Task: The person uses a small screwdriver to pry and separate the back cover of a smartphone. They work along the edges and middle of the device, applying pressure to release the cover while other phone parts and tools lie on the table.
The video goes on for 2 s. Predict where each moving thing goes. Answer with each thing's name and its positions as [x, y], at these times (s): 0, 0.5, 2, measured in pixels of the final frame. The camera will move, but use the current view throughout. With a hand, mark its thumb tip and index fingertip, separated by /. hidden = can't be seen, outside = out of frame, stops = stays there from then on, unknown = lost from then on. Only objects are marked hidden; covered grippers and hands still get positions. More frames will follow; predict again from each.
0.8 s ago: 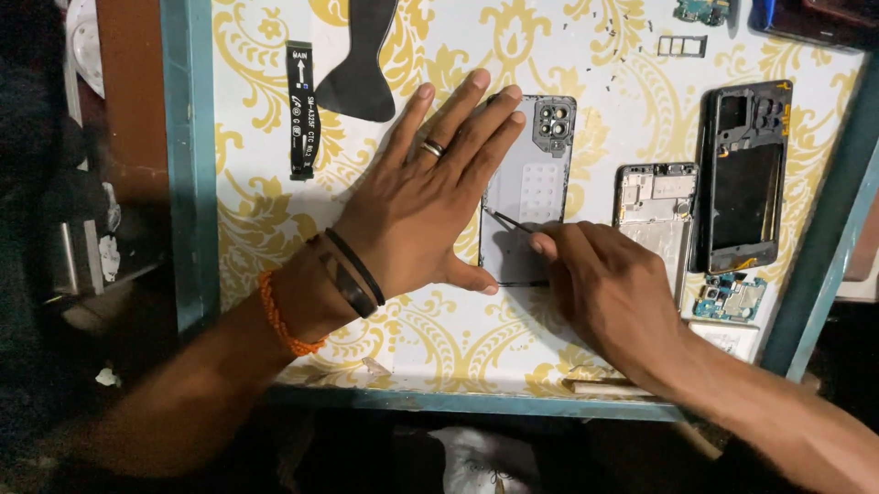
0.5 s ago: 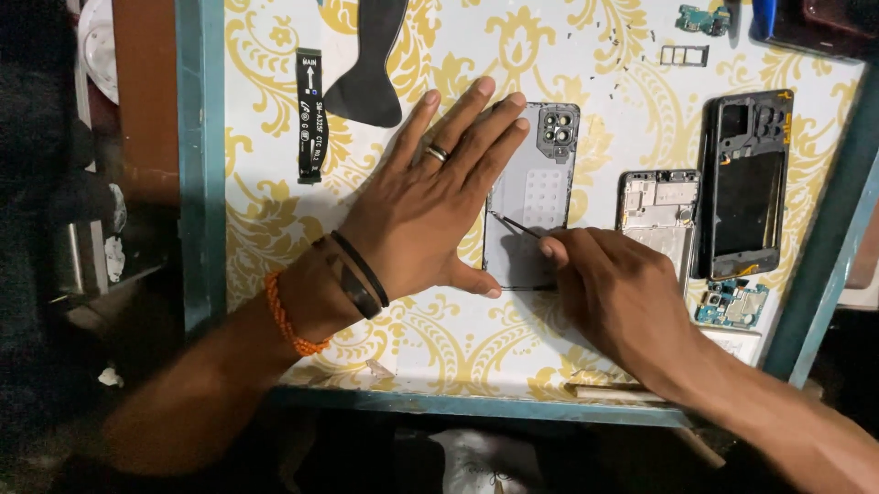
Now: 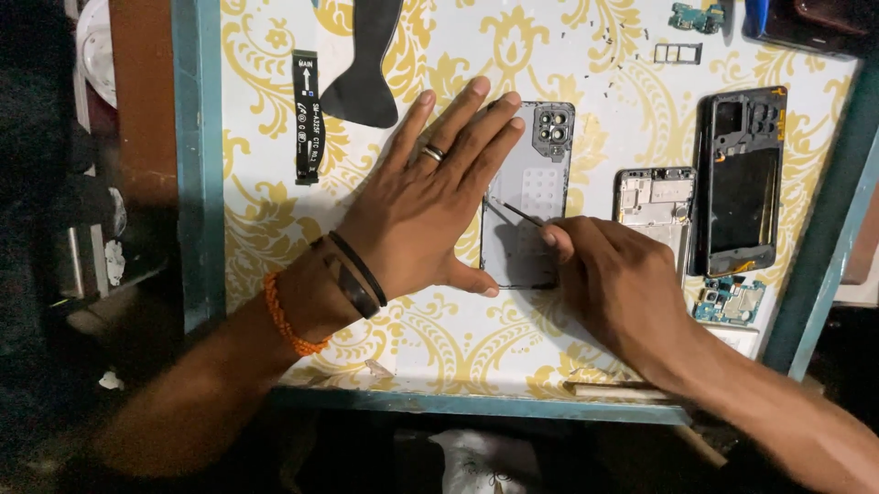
right hand: [554, 238]/[564, 254] [535, 252]/[545, 254] [540, 248]/[556, 261]

